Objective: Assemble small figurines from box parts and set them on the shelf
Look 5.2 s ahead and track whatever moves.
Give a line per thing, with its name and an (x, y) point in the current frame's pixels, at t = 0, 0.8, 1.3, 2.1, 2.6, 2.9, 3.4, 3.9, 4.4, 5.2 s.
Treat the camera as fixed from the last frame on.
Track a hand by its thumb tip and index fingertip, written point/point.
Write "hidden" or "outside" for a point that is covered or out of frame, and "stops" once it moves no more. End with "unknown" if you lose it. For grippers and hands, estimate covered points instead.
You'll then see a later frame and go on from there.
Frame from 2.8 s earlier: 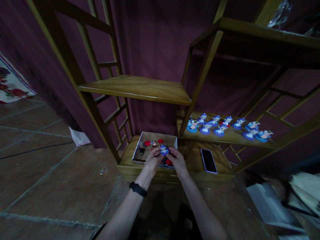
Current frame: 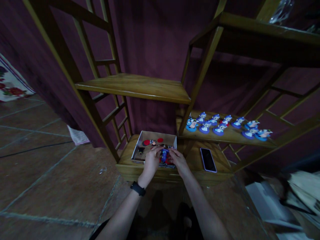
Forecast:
purple and white figurine on round base: (165, 155) (167, 152) (165, 149) (165, 148) (166, 148) (165, 150) (166, 150) (167, 150) (167, 149) (166, 148)

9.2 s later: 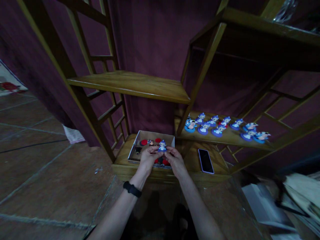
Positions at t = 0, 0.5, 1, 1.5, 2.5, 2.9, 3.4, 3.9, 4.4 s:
purple and white figurine on round base: (162, 147) (162, 147) (167, 151) (167, 151) (163, 148) stops
left hand: (163, 153)/(160, 148) (163, 154)/(160, 148) (168, 158)/(163, 150) (168, 159)/(164, 151) (164, 154)/(162, 148) stops

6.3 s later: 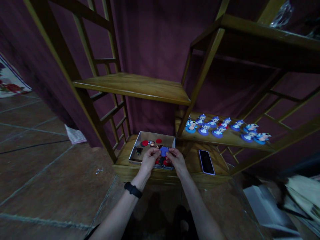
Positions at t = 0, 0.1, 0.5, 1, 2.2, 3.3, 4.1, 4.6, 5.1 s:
purple and white figurine on round base: (163, 152) (164, 152) (164, 153) (164, 155) (166, 154) (169, 156) (162, 154) (160, 162) (163, 168)
left hand: (162, 152)/(160, 151) (162, 152)/(160, 150) (165, 155)/(164, 148) (164, 152)/(164, 151) (165, 156)/(165, 152) (161, 161)/(168, 153) (163, 162)/(164, 157) unknown
right hand: (167, 153)/(168, 151) (167, 153)/(168, 150) (170, 152)/(168, 149) (168, 153)/(167, 151) (169, 152)/(168, 151) (167, 160)/(166, 151) (165, 157)/(164, 154) (163, 166)/(164, 162) (166, 174)/(168, 169)

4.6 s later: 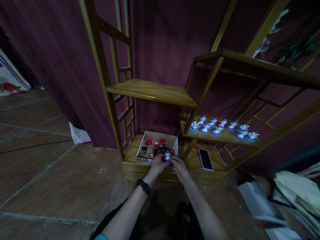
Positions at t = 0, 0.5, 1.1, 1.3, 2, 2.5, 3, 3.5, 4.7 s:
purple and white figurine on round base: (167, 157) (171, 162) (172, 152) (172, 152) (173, 153) (175, 156) (177, 161) (178, 158) (173, 155)
right hand: (171, 160)/(171, 157) (174, 166)/(175, 162) (175, 158)/(175, 154) (175, 157)/(175, 153) (175, 157)/(174, 154) (177, 159)/(176, 155) (179, 164)/(179, 162) (180, 161)/(179, 158) (176, 160)/(175, 154)

